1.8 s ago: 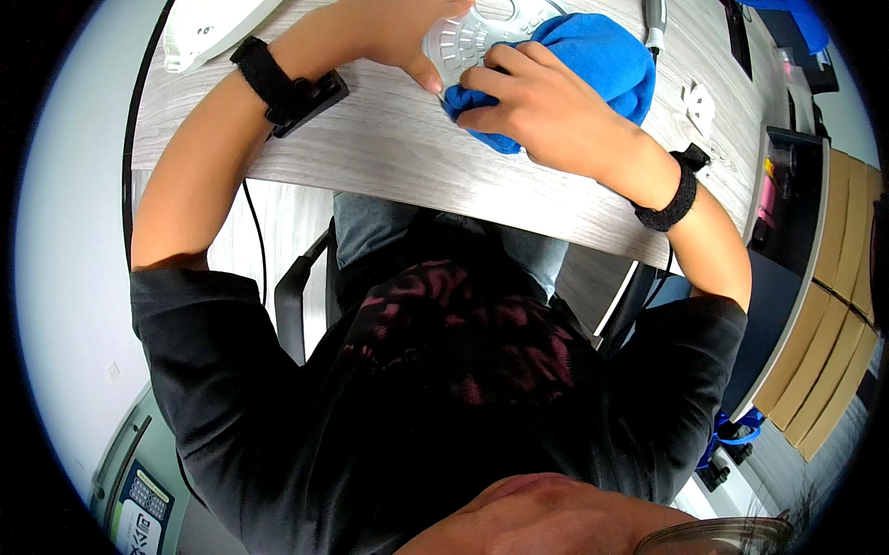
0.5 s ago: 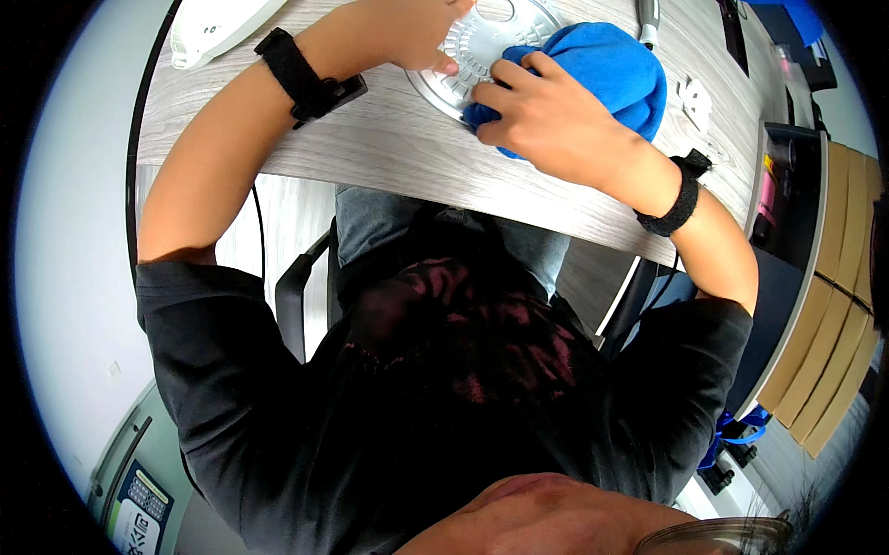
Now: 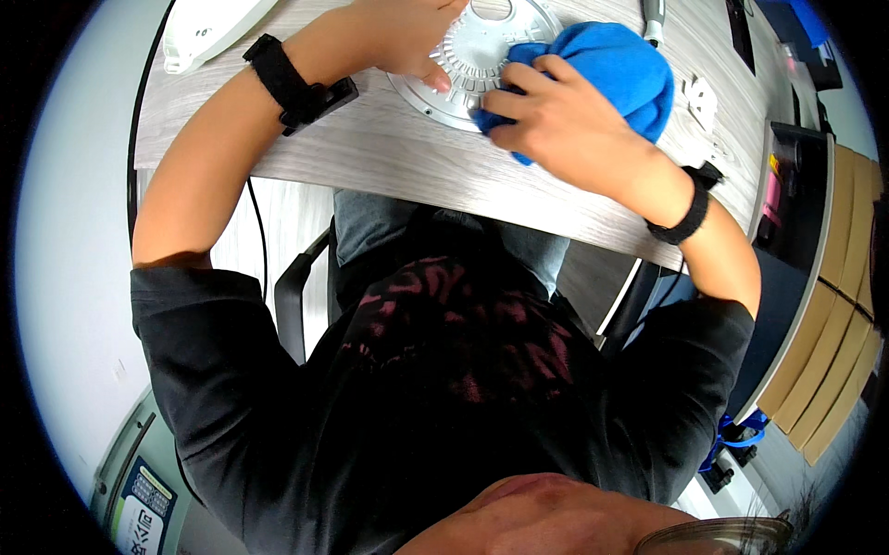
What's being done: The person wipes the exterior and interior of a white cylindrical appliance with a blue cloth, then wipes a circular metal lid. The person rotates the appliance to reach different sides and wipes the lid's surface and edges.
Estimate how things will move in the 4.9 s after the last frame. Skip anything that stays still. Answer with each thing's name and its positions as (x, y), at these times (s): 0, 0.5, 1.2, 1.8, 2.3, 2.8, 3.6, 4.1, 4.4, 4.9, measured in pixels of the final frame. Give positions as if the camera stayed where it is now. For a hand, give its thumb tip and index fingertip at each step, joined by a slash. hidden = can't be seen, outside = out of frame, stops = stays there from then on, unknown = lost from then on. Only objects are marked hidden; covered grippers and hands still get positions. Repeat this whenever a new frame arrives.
blue cloth: (600, 78) (585, 84) (591, 98) (628, 79) (642, 79) (648, 69) (638, 74) (637, 112) stops
round metal lid: (472, 53) (472, 52) (465, 59) (468, 51) (466, 55) (469, 56) (453, 58) (454, 55) stops
left hand: (433, 85)/outside (439, 64)/(470, 13) (432, 94)/(470, 21) (443, 98)/(486, 22) (451, 126)/(497, 43) (436, 131)/(499, 51) (460, 144)/(499, 39) (455, 136)/(502, 37) (479, 129)/(500, 32) (453, 138)/(492, 51)
right hand: (517, 138)/(515, 138) (492, 141)/(480, 135) (496, 150)/(492, 145) (554, 106)/(529, 99) (574, 92)/(546, 78) (583, 71)/(549, 58) (566, 58)/(533, 47) (567, 96)/(535, 77) (552, 110)/(526, 93) (560, 111)/(523, 89)

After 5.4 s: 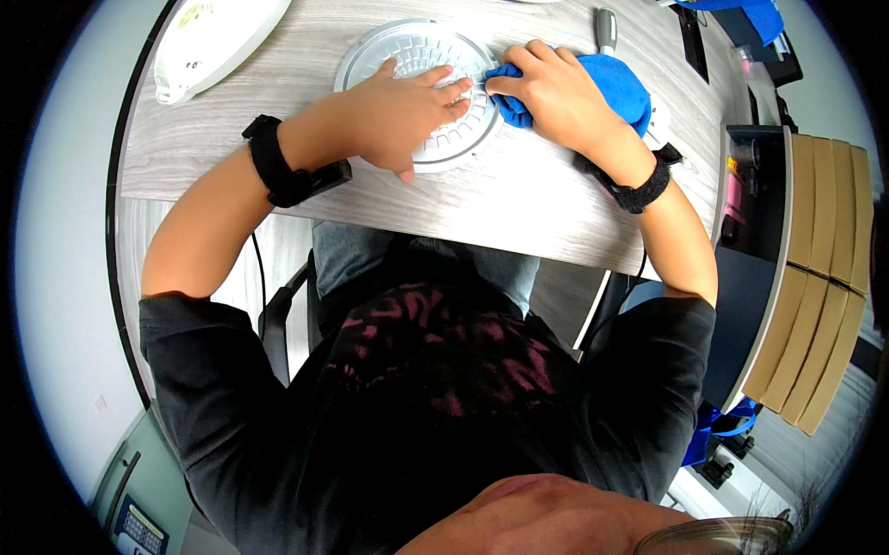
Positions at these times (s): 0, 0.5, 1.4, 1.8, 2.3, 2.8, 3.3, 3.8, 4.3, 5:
blue cloth: (590, 92) (579, 136) (588, 103) (592, 104) (611, 104) (577, 102) (568, 93) (564, 59) (575, 128) (553, 49)
round metal lid: (418, 93) (418, 81) (411, 85) (409, 47) (449, 74) (450, 93) (456, 96) stops
left hand: (389, 172)/(457, 103) (416, 173)/(458, 103) (401, 156)/(445, 118) (354, 99)/(416, 83) (384, 37)/(408, 1) (402, 96)/(406, 40) (418, 150)/(423, 63) (417, 150)/(422, 64) (423, 151)/(422, 65) (423, 156)/(426, 69)
right hand: (520, 90)/(491, 88) (504, 143)/(483, 136) (520, 95)/(481, 72) (537, 82)/(513, 35) (580, 85)/(549, 43) (507, 103)/(474, 84) (496, 100)/(467, 95) (490, 66)/(462, 57) (518, 163)/(489, 161) (459, 43)/(438, 30)

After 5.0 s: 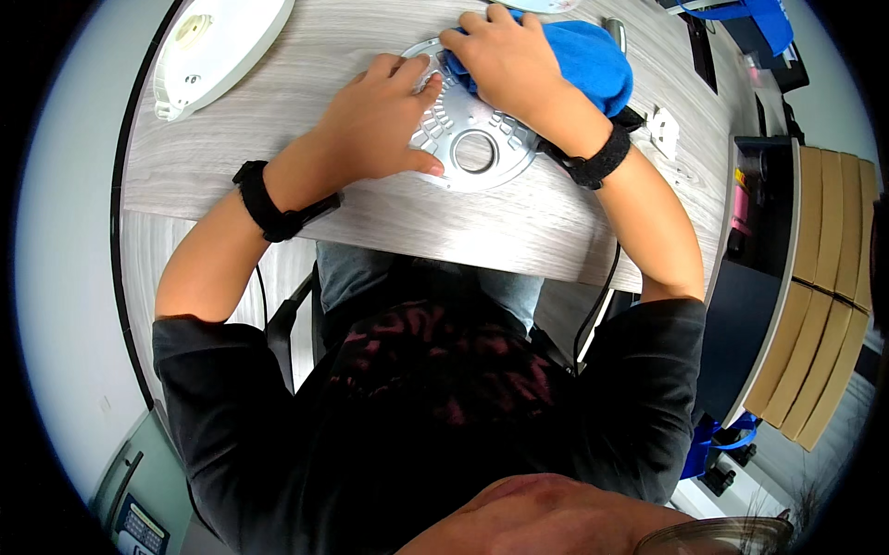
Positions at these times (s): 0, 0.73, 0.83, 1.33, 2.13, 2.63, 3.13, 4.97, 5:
blue cloth: (563, 62) (526, 64) (526, 65) (523, 76) (537, 113) (523, 53) (579, 103) (563, 152) (562, 152)
left hand: (428, 173)/(431, 82) (404, 165)/(385, 52) (405, 164)/(384, 53) (396, 162)/(395, 59) (392, 161)/(390, 52) (389, 157)/(387, 50) (395, 159)/(387, 52) (397, 160)/(396, 48) (397, 160)/(397, 49)
right hand: (466, 54)/(444, 41) (433, 75)/(414, 66) (433, 79)/(411, 72) (436, 100)/(400, 90) (464, 164)/(433, 154) (441, 67)/(423, 56) (515, 118)/(476, 105) (512, 168)/(463, 154) (507, 171)/(459, 159)

